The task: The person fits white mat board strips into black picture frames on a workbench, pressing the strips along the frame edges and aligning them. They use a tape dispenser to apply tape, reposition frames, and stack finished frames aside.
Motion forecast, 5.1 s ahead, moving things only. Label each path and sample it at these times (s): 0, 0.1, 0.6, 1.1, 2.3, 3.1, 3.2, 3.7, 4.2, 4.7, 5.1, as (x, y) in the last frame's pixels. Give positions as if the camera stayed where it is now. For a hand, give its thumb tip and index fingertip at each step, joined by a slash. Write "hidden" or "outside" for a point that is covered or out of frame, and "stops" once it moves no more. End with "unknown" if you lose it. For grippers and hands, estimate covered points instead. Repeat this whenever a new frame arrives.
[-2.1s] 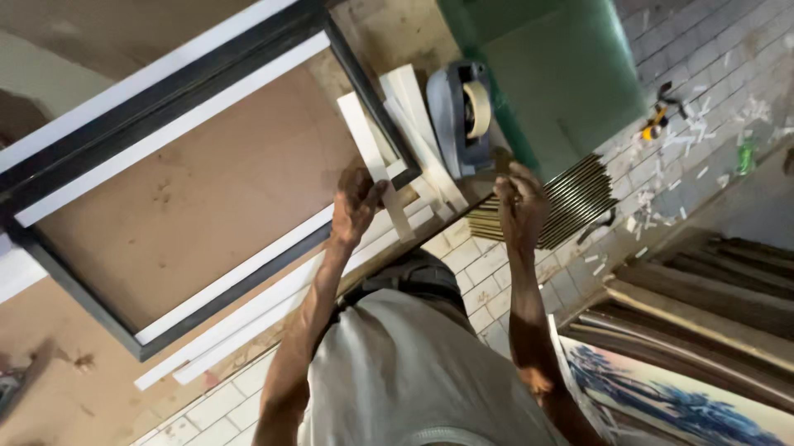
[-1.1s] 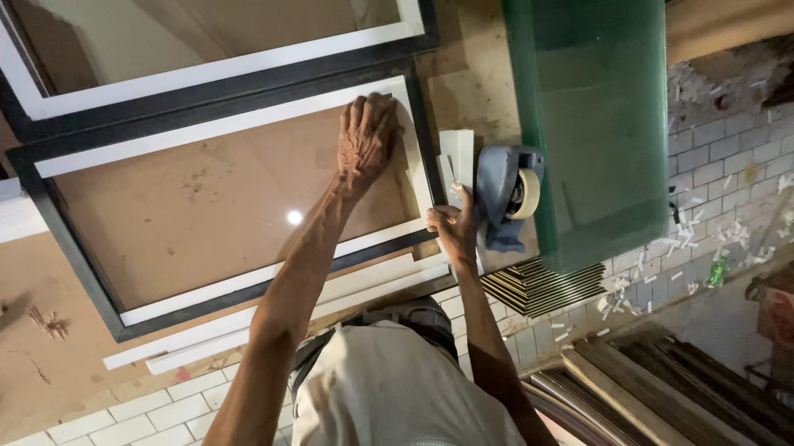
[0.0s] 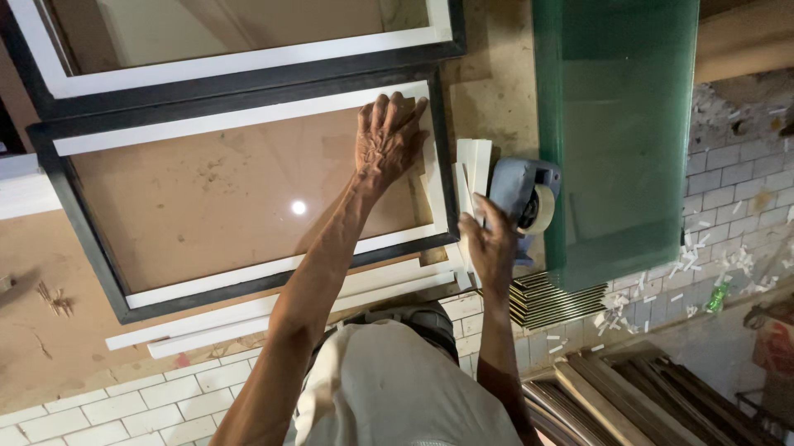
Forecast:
short white mat board strip: (432, 160) (433, 159) (429, 155) (427, 153) (429, 155) (429, 153) (428, 153) (430, 153) (450, 142) (444, 146) (440, 146)
left hand: (424, 134)/(423, 98) (425, 134)/(423, 98) (424, 130)/(422, 94) (424, 128)/(420, 91) (425, 132)/(404, 93) (430, 135)/(422, 103) (436, 142)/(429, 111) (430, 132)/(431, 130) (428, 132)/(419, 104) (444, 136)/(416, 97) (433, 135)/(424, 101)
right hand: (466, 217)/(477, 198) (476, 207)/(479, 195) (471, 126)/(478, 82) (443, 70)/(437, 68) (446, 81)/(439, 80) (453, 120)/(447, 114) (452, 118)/(452, 117) (444, 121)/(441, 112) (430, 95)/(425, 83) (441, 109)/(440, 83) (438, 119)/(445, 83)

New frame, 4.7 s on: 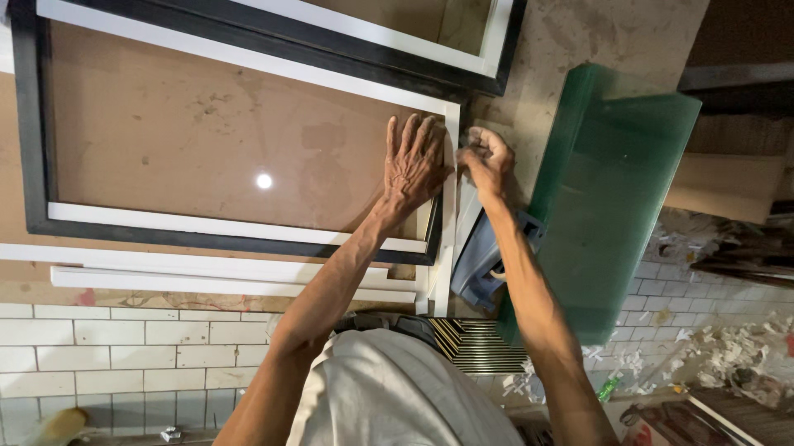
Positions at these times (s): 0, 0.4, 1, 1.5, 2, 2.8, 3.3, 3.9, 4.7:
short white mat board strip: (450, 176) (447, 174) (432, 177) stops
left hand: (454, 167)/(443, 121) (444, 162)/(449, 128) (438, 159)/(446, 131) (442, 158)/(448, 129) (446, 165)/(449, 130) (437, 159)/(450, 131) (445, 159)/(450, 130) stops
right hand: (460, 141)/(468, 118) (454, 149)/(472, 120) (480, 149)/(481, 141) (471, 133)/(469, 124) (459, 112)/(457, 106) (448, 104)/(444, 93) (448, 108)/(444, 92) (445, 106)/(443, 92) (467, 101)/(458, 79)

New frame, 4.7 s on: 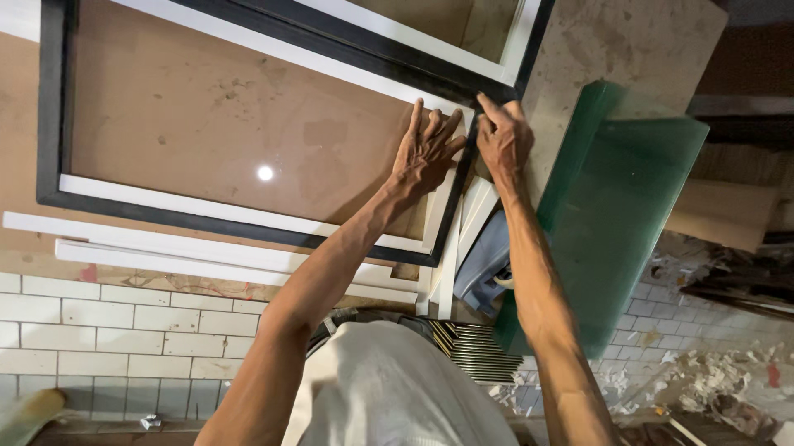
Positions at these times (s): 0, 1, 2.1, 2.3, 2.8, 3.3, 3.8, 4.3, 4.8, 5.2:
left hand: (458, 163)/(462, 132) (458, 162)/(462, 134) (460, 161)/(465, 128) (462, 165)/(473, 132) (425, 238)/(450, 227) (424, 248)/(449, 238) (419, 251)/(444, 237) (420, 255)/(447, 253) (434, 253)/(455, 240) (433, 247)/(447, 239)
right hand: (483, 109)/(477, 86) (483, 150)/(457, 106) (481, 136)/(471, 87) (504, 200)/(499, 173) (492, 347)/(501, 335) (485, 326)/(495, 314) (431, 268)/(445, 251) (429, 269)/(447, 253) (431, 257)/(437, 248) (431, 247)/(436, 246)

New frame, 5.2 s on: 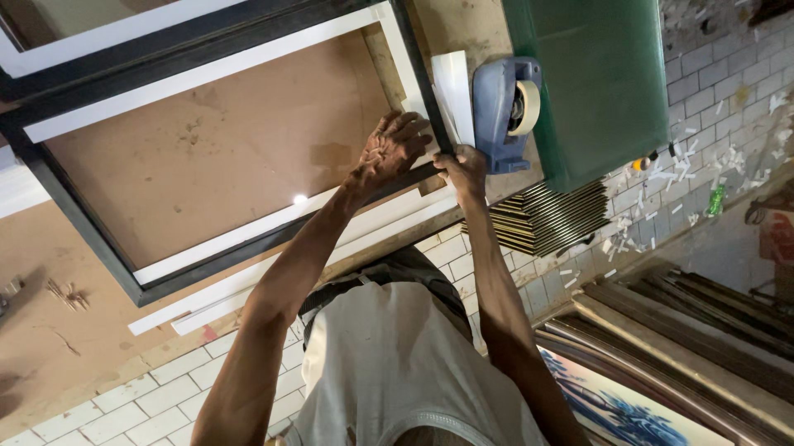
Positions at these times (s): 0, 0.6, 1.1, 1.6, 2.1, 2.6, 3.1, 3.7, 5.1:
right hand: (431, 149)/(435, 145) (462, 157)/(471, 144) (525, 173)/(527, 165) (530, 150)/(521, 148) (525, 164)/(524, 160) (516, 168)/(524, 157) (523, 203)/(522, 197) (430, 175)/(463, 124) (431, 160)/(448, 131)

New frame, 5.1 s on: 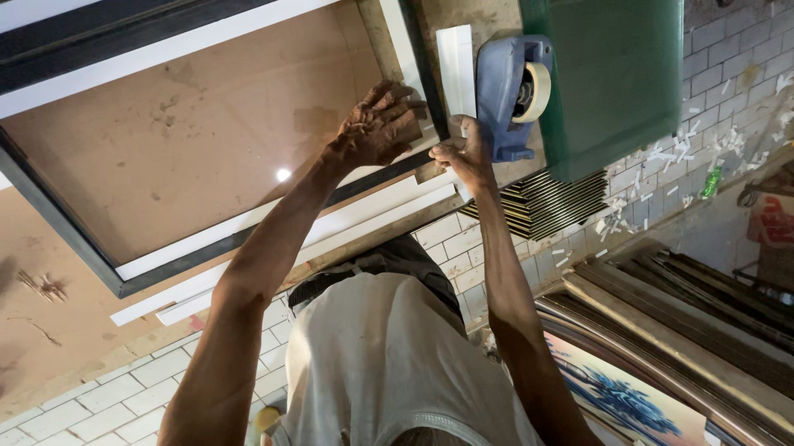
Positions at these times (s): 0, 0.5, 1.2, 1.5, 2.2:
left hand: (426, 148)/(432, 107) (428, 152)/(436, 113) (421, 147)/(435, 138) (427, 138)/(429, 132) (429, 147)/(429, 131)
right hand: (431, 143)/(450, 112) (431, 141)/(449, 112) (435, 145)/(453, 121) (470, 182)/(481, 160) (463, 200)/(468, 183)

